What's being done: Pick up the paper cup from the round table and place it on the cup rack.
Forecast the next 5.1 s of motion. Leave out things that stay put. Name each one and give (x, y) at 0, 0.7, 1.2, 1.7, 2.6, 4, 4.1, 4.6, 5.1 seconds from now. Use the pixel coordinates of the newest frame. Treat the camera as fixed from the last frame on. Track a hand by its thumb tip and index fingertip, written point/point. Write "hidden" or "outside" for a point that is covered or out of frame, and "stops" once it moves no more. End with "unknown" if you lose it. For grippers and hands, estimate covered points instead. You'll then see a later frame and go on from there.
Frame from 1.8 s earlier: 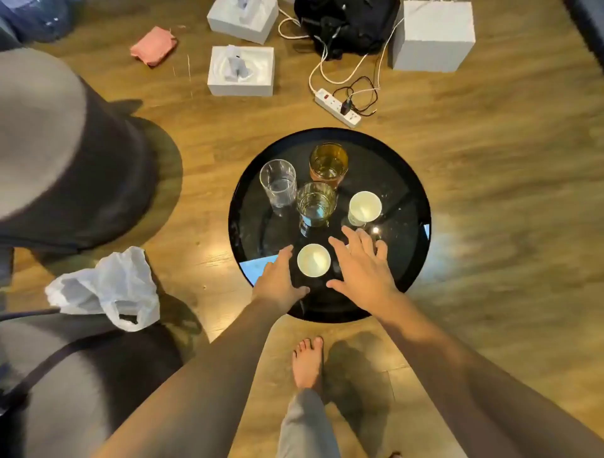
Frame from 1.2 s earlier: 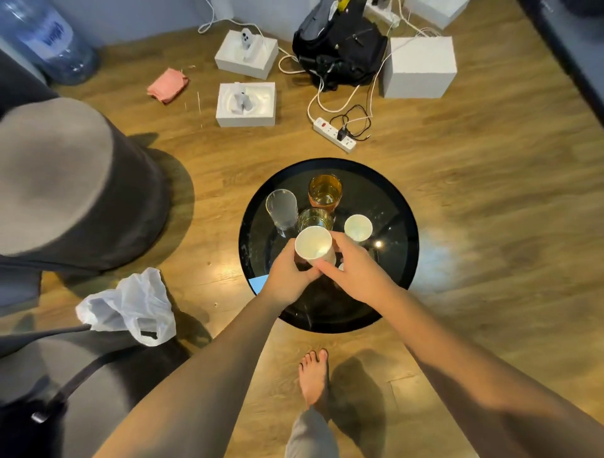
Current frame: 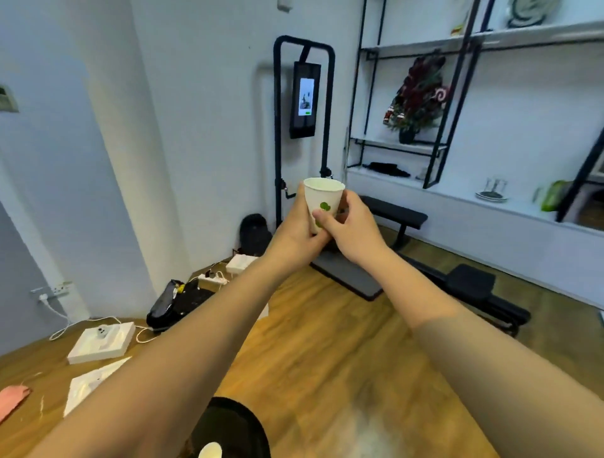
white paper cup with green print: (324, 201) outside outside outside outside (529, 159) (524, 159) (505, 163) (498, 177)
left hand: (337, 224)/(320, 181) outside/(601, 181) outside outside outside (529, 163)/(524, 158) (524, 163)/(518, 159) (505, 166)/(503, 162) (497, 180)/(496, 178)
right hand: (314, 210)/(329, 192) outside outside outside outside (530, 157)/(528, 164) (525, 156)/(524, 161) (507, 163)/(505, 164) (500, 177)/(497, 178)

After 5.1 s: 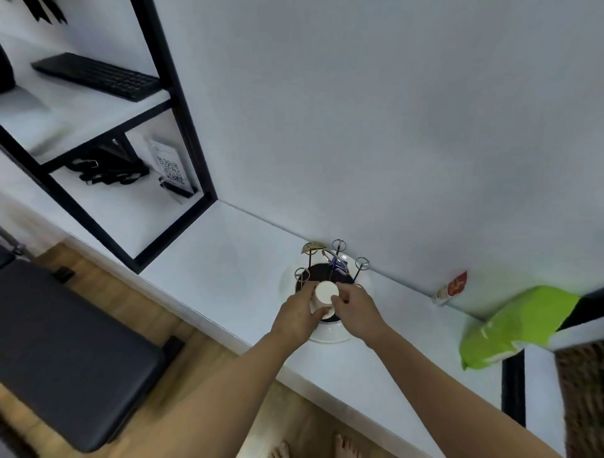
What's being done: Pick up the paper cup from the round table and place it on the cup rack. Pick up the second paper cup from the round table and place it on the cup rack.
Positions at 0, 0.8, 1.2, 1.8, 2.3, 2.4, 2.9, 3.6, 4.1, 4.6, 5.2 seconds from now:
left hand: (326, 308)/(324, 285) (323, 309)/(316, 281) (319, 213)/(312, 195) outside outside unknown
right hand: (335, 297)/(327, 293) (333, 297)/(338, 285) (326, 214)/(328, 207) outside outside outside unknown

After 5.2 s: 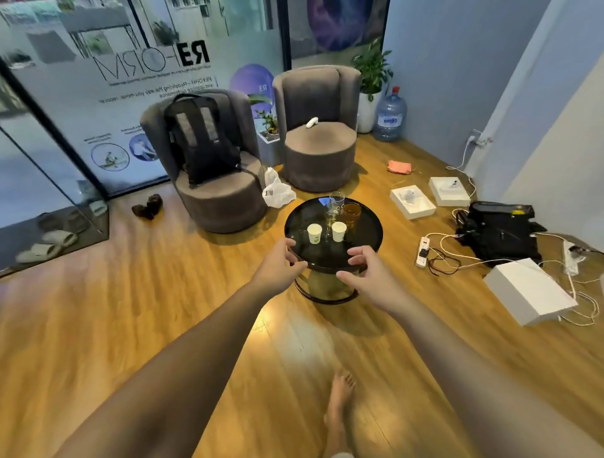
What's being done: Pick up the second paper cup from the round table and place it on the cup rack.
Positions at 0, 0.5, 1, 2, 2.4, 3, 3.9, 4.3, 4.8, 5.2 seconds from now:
white paper cup with green print: (314, 233) (314, 233) (314, 233) (369, 67) (427, 2) (510, 18) hidden hidden hidden hidden
left hand: (308, 259)/(297, 242) (319, 225)/(308, 212) (312, 243)/(304, 229) (377, 83)/(367, 66) outside/(429, 14) (494, 55)/(507, 40) unknown
right hand: (337, 271)/(347, 251) (330, 220)/(340, 210) (313, 235)/(325, 228) (358, 59)/(374, 55) (409, 5)/outside (476, 11)/outside unknown

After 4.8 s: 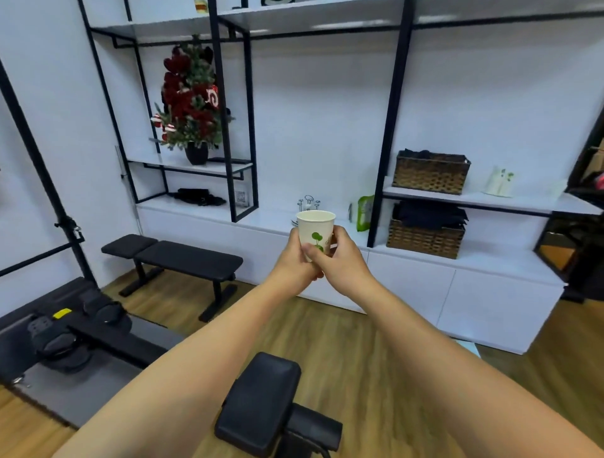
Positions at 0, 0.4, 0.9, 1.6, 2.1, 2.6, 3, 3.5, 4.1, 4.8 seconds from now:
white paper cup with green print: (315, 232) (361, 201) (384, 172) (343, 158) (334, 162) (325, 170) (320, 183) (318, 195) (318, 199) (321, 187)
left hand: (323, 263)/(315, 238) (369, 218)/(355, 204) (385, 188)/(378, 177) (337, 160)/(333, 165) (325, 165)/(326, 165) (321, 178)/(321, 174) (316, 188)/(318, 186) (315, 202)/(318, 202) (316, 204)/(318, 203) (318, 149)/(317, 144)
right hand: (305, 244)/(320, 232) (350, 211)/(359, 203) (376, 182)/(380, 175) (339, 168)/(344, 163) (331, 169)/(333, 165) (322, 177)/(324, 173) (318, 190)/(320, 186) (317, 202)/(318, 200) (318, 207)/(319, 203) (321, 151)/(320, 148)

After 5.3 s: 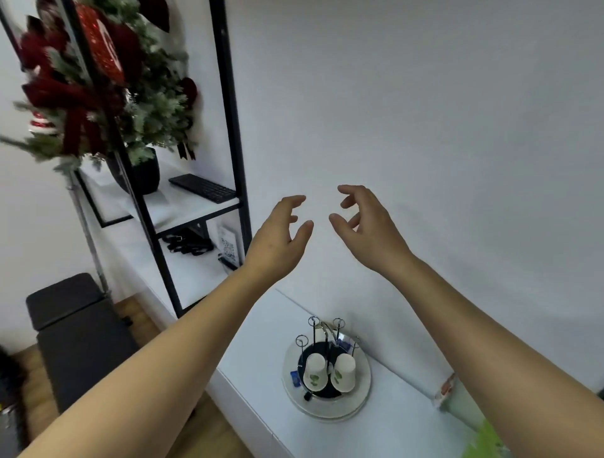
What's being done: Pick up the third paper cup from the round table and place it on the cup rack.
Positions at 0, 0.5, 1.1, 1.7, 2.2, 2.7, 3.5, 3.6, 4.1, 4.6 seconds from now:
left hand: (309, 220)/(303, 197) outside unknown
right hand: (332, 213)/(339, 187) outside unknown

